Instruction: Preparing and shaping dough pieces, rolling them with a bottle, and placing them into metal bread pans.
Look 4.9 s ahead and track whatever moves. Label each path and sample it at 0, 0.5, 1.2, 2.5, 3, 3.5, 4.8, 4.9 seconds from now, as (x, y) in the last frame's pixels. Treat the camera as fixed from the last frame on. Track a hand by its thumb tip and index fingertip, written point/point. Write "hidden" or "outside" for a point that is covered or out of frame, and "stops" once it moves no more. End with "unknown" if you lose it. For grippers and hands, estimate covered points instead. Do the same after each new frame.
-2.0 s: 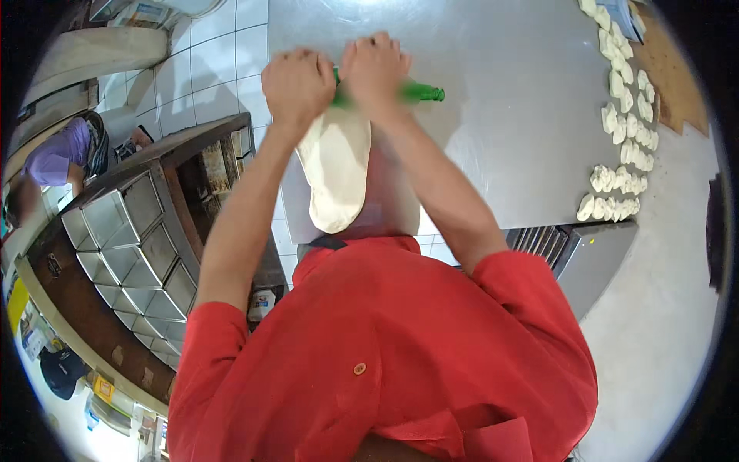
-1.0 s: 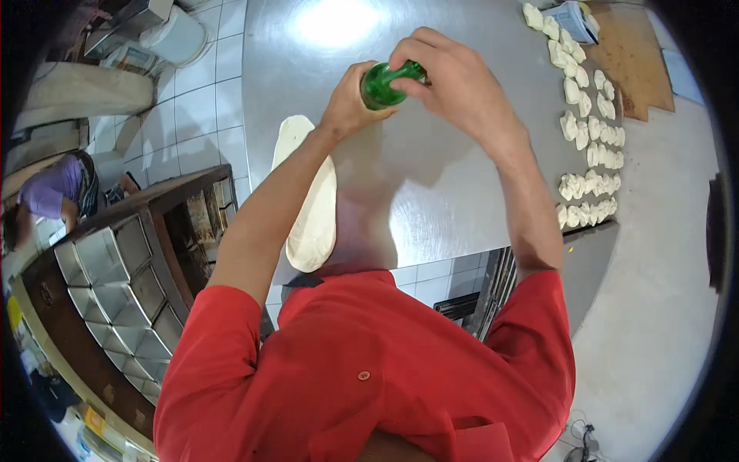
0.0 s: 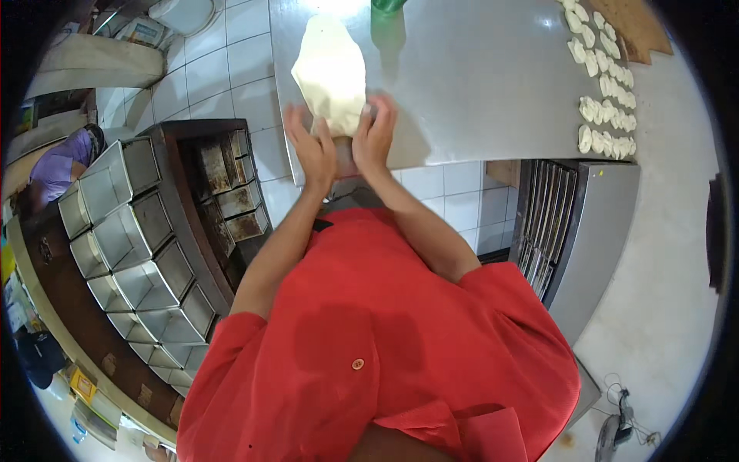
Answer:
pale dough piece: (330, 79) (329, 75) (328, 50) outside outside outside outside outside
left hand: (331, 132)/(302, 114) (327, 95)/(297, 74) (321, 71)/(310, 51) (292, 11)/outside (277, 22)/outside (280, 26)/(280, 8) (298, 24)/(268, 4) (294, 24)/(263, 6)
right hand: (350, 129)/(364, 111) (340, 102)/(357, 77) (337, 59)/(340, 39) (339, 1)/outside (325, 8)/outside (336, 6)/outside outside (306, 12)/(320, 13)

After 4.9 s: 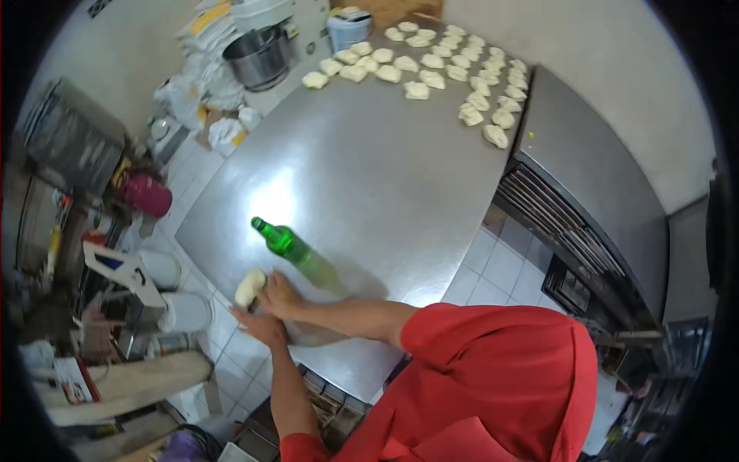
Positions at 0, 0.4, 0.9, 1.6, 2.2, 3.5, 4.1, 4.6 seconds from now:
pale dough piece: (315, 80) (315, 80) (287, 100) (345, 211) (380, 300) (374, 315) (360, 274) (366, 323)
left hand: (261, 311)/(232, 317) (319, 354)/(293, 362) (368, 276)/(338, 272) (344, 258)/(331, 251) (356, 310)/(375, 292) (366, 330)/(357, 313) (344, 377)/(316, 367) (350, 372)/(342, 361)
right hand: (258, 303)/(265, 293) (371, 222)/(371, 197) (284, 113)/(295, 93) (365, 186)/(356, 181) (377, 275)/(369, 275) (388, 284)/(382, 285) (374, 292)/(352, 246) (386, 324)/(368, 304)

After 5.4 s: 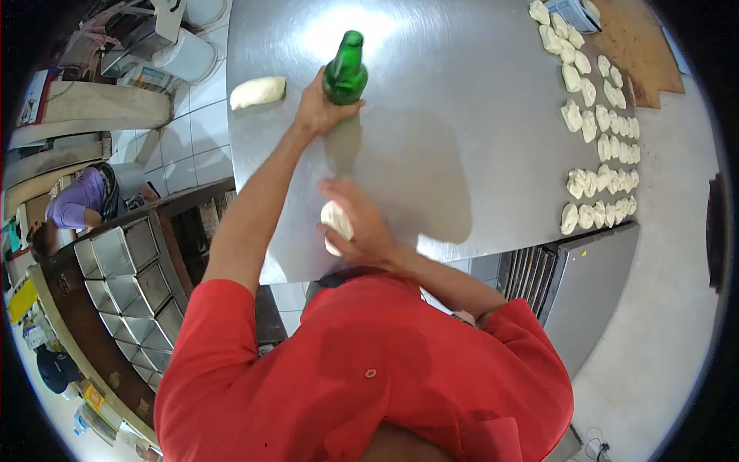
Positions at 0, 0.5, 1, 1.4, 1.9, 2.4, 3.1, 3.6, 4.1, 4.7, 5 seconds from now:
green glass bottle: (345, 75) (352, 247) (328, 153) (350, 250) (347, 182) (343, 119) (356, 276) (347, 191) (341, 140) (348, 209) (352, 272)
pale dough piece: (336, 225) (341, 207) stops
left hand: (358, 111)/(343, 71) (334, 233)/(329, 213) (291, 117)/(300, 123) (331, 239)/(334, 234) (315, 142)/(319, 147) (316, 102)/(317, 110) (335, 265)/(336, 264) (329, 163)/(326, 160) (318, 143)/(324, 140) (314, 170)/(320, 167) (321, 247)/(321, 240)
right hand: (324, 227)/(321, 190) (366, 233)/(371, 198) (337, 128)/(376, 151) (357, 243)/(368, 215) (351, 150)/(371, 147) (358, 101)/(385, 128) (365, 261)/(382, 235) (358, 160)/(366, 157) (353, 130)/(365, 130) (356, 180)/(380, 171) (355, 258)/(372, 235)

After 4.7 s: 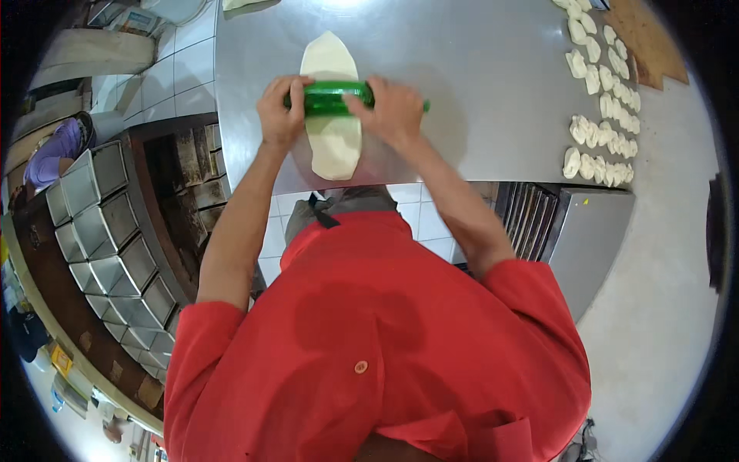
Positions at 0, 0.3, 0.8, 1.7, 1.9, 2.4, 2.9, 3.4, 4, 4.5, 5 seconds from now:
green glass bottle: (341, 98) (341, 157) (339, 79) (336, 25) (339, 31) (349, 162) (350, 55) (344, 31) (433, 25) (438, 32) (486, 76)
left hand: (303, 73)/(309, 73) (305, 163)/(305, 153) (299, 50)/(304, 54) (299, 3)/(288, 20) (303, 7)/(298, 22) (323, 180)/(324, 175) (318, 18)/(319, 29) (322, 9)/(308, 22) (440, 55)/(431, 26) outside/(446, 14) outside/(439, 15)
right hand: (348, 89)/(374, 85) (343, 175)/(363, 149) (353, 49)/(365, 52) outside/(371, 29) (350, 9)/(375, 34) (352, 175)/(373, 141) (356, 32)/(372, 33) (359, 6)/(374, 31) (473, 12)/(487, 0) (411, 53)/(431, 25) outside/(490, 2)

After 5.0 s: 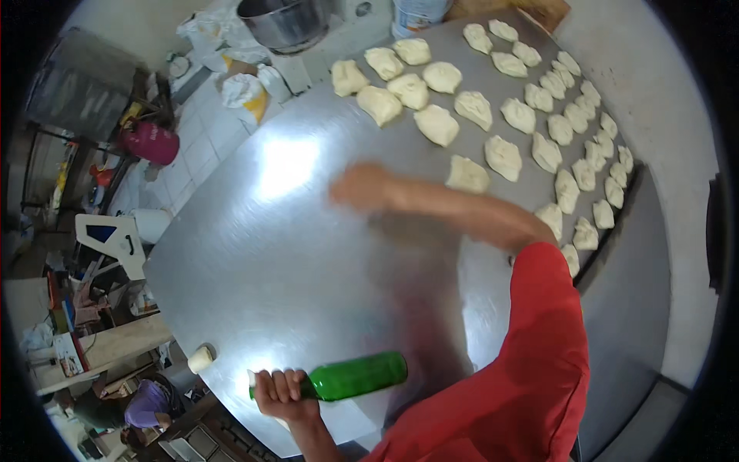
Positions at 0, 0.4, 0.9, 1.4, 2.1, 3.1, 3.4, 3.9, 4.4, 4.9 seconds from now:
green glass bottle: (346, 378) (352, 417) (341, 436) outside outside outside outside outside (348, 460) (348, 414)
pale dough piece: (348, 77) (355, 85) (378, 292) outside (347, 398) (331, 408) (340, 431) (321, 381) (329, 403) (329, 403)
left hand: (251, 374)/(267, 397) (243, 418)/(263, 435) (267, 442)/(282, 458) outside outside unknown
right hand: (333, 203)/(340, 206) (330, 70)/(336, 59) (398, 267)/(373, 266) (354, 440)/(366, 456) (307, 370)/(304, 342) (336, 397)/(333, 382) (295, 404)/(284, 387) (322, 383)/(317, 360) outside/(337, 444) (357, 418)/(359, 396)

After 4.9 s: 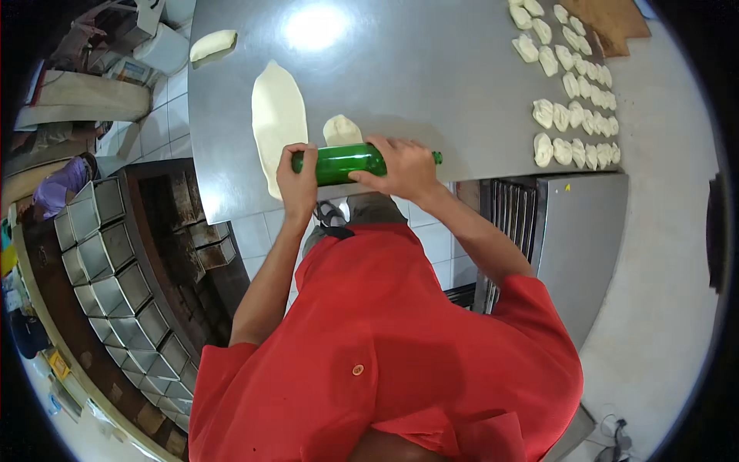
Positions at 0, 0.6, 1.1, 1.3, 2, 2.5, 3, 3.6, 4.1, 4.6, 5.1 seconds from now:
green glass bottle: (349, 163) (343, 113) (348, 140) (340, 152) (450, 95) (426, 101) (425, 108) (358, 150) (337, 72) (354, 141) (354, 135)
pale dough piece: (342, 134) (342, 134) (346, 122) (343, 129) (339, 133) (338, 135) (339, 128) (342, 115) stops
left hand: (314, 151)/(311, 152) (315, 98)/(309, 107) (341, 105)/(334, 101) (343, 105)/(334, 105) (340, 169)/(342, 156) (346, 170)/(357, 157) (345, 143)/(345, 139) (329, 141)/(317, 130) (291, 43)/(287, 51) (327, 144)/(324, 137) (338, 141)/(335, 132)
right hand: (358, 171)/(376, 140) (350, 107)/(377, 117) (367, 148)/(373, 120) (376, 156)/(372, 137) (472, 137)/(477, 108) (450, 140)/(456, 114) (446, 153)/(454, 124) (368, 167)/(385, 122) (339, 45)/(368, 71) (356, 153)/(368, 123) (357, 143)/(366, 117)

